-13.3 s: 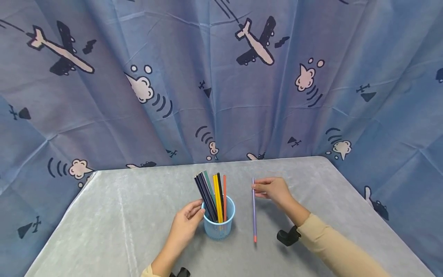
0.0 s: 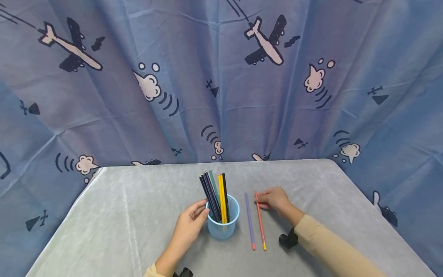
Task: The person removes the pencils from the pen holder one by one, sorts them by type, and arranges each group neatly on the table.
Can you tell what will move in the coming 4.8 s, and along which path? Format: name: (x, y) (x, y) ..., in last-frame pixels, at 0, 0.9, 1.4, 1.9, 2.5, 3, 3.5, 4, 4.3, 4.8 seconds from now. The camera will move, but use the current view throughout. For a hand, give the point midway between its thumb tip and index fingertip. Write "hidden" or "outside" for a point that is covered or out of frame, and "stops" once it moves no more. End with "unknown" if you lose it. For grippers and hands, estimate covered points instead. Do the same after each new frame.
black pencil with eraser: (226, 199) (226, 199) (226, 199) (226, 199) (226, 199) (226, 199) (226, 199) (227, 198) (230, 197) (231, 191)
right hand: (263, 198) (263, 200) (262, 199) (252, 189) (244, 185) (235, 183) (232, 182) (233, 181) (236, 177) (239, 169)

